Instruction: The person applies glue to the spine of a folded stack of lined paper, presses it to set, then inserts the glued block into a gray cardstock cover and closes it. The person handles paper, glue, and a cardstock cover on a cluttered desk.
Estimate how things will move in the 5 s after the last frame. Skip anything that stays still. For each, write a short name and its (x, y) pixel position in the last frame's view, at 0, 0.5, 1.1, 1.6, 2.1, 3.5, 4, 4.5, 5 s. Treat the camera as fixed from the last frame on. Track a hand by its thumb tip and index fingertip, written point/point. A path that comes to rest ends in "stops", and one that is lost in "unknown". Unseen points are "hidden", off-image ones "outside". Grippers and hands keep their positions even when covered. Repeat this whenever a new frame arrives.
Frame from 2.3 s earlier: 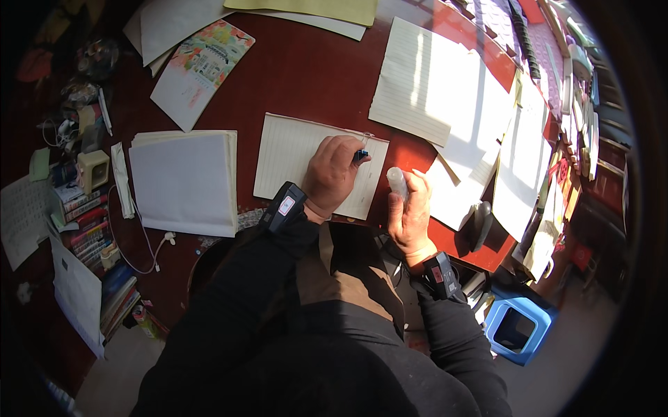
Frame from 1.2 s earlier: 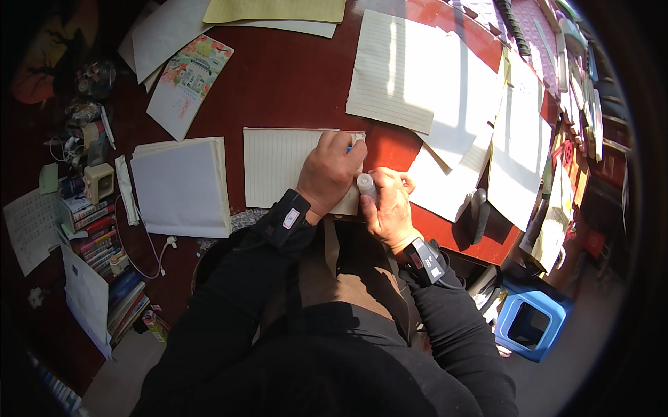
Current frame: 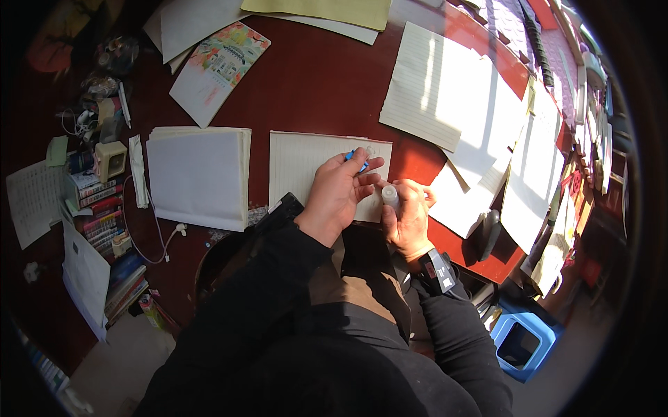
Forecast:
blue binder clip: (357, 162) (359, 156) (329, 152) (305, 153) (352, 155) (354, 159) (356, 160) (357, 156) (361, 154)
left hand: (359, 148)/(367, 156) (358, 138)/(360, 143) (330, 138)/(338, 141) (320, 150)/(321, 150) (351, 162)/(361, 149) (350, 165)/(358, 153) (355, 169)/(364, 155) (355, 165)/(367, 152) (357, 162)/(370, 148)

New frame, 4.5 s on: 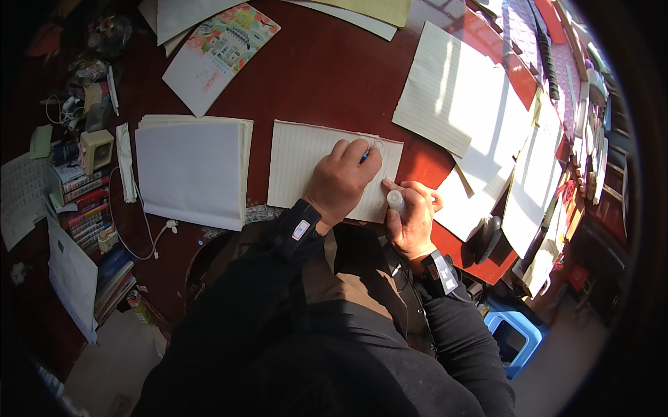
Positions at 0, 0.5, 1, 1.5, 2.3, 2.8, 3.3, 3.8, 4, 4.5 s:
blue binder clip: (365, 155) (369, 153) (341, 149) (353, 158) (320, 145) (306, 140) (311, 141) (326, 137) (332, 138) (356, 148)
left hand: (362, 164)/(377, 151) (364, 161)/(379, 148) (340, 155)/(349, 144) (348, 165)/(362, 151) (319, 151)/(328, 140) (309, 147)/(317, 135) (319, 148)/(323, 137) (329, 146)/(331, 136) (332, 146)/(341, 135) (350, 155)/(363, 143)

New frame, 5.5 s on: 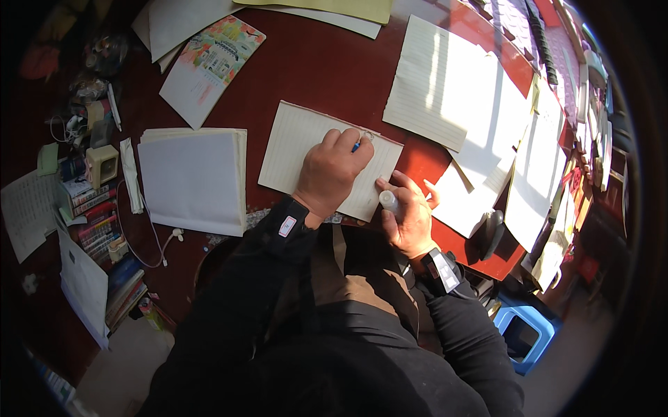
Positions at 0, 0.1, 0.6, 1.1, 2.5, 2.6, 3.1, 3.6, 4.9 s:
blue binder clip: (356, 146) (365, 150) (377, 155) (379, 155) (267, 131) (266, 132) (268, 129) (286, 135) (284, 128)
left hand: (357, 157)/(367, 143) (363, 160)/(374, 146) (373, 166)/(387, 151) (377, 166)/(390, 153) (278, 136)/(280, 124) (278, 136)/(280, 123) (279, 134)/(282, 122) (291, 141)/(297, 128) (295, 133)/(299, 124)

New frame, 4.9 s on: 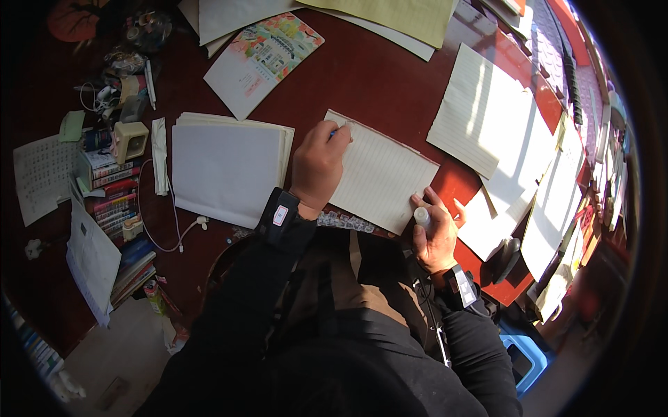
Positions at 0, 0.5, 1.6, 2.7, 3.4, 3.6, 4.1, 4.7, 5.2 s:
blue binder clip: (333, 133) (339, 169) (337, 140) (404, 84) (410, 80) stops
translucent glue bottle: (423, 219) (421, 216) (500, 72) (494, 40) stops
lined paper sheet: (477, 111) (477, 111) (477, 111) (459, 120) (479, 120) (503, 128) (394, 170) (322, 203) (350, 209)
left hand: (340, 140)/(347, 132) (344, 168)/(343, 159) (337, 138)/(335, 133) (400, 90)/(398, 80) (397, 91)/(387, 87) (390, 130)/(389, 121) (332, 139)/(349, 132) (275, 191)/(288, 186) (305, 188)/(318, 186)
right hand: (415, 223)/(424, 207) (415, 220)/(423, 206) (490, 78)/(504, 68) (477, 103)/(487, 66) (516, 106)/(520, 87) (548, 143)/(552, 125) (460, 208)/(466, 187) (365, 249)/(370, 232) (420, 222)/(424, 210)

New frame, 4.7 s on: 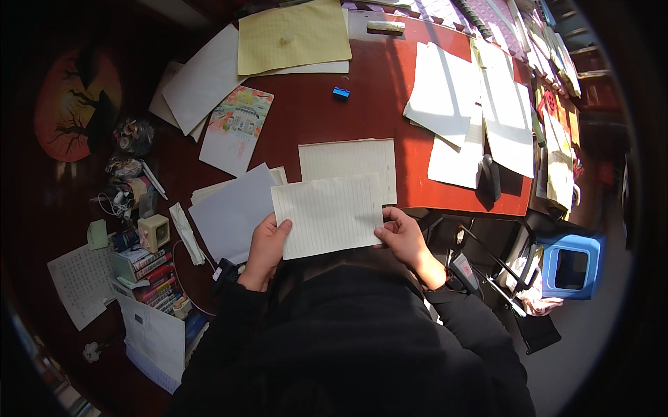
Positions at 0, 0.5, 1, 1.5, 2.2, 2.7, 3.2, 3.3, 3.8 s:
lined paper sheet: (329, 215) (351, 207) (355, 196) (355, 190) (355, 182) stops
left hand: (289, 218)/(297, 211) (309, 204)/(318, 200) (304, 169)/(304, 170) (303, 164)/(301, 167) (306, 159)/(303, 159) stops
right hand: (376, 229)/(374, 216) (403, 186)/(403, 177) (399, 167)/(399, 165) (398, 158)/(399, 155) stops

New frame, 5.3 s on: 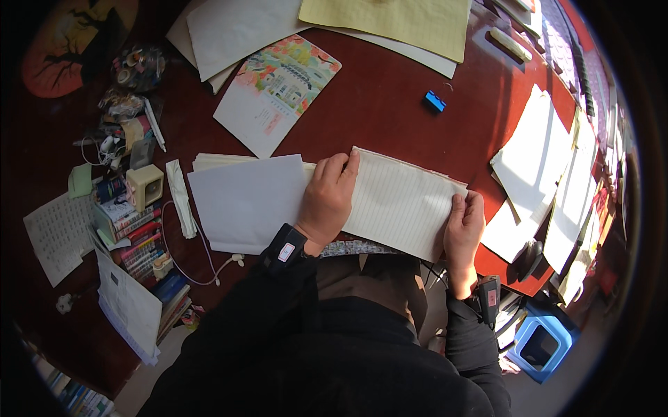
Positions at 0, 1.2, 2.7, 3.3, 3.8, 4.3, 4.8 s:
left hand: (350, 176)/(355, 151) (371, 199)/(376, 162) (376, 195)/(385, 161) (371, 194)/(389, 161) (374, 194)/(395, 163) (389, 203)/(404, 168) (397, 208)/(413, 172)

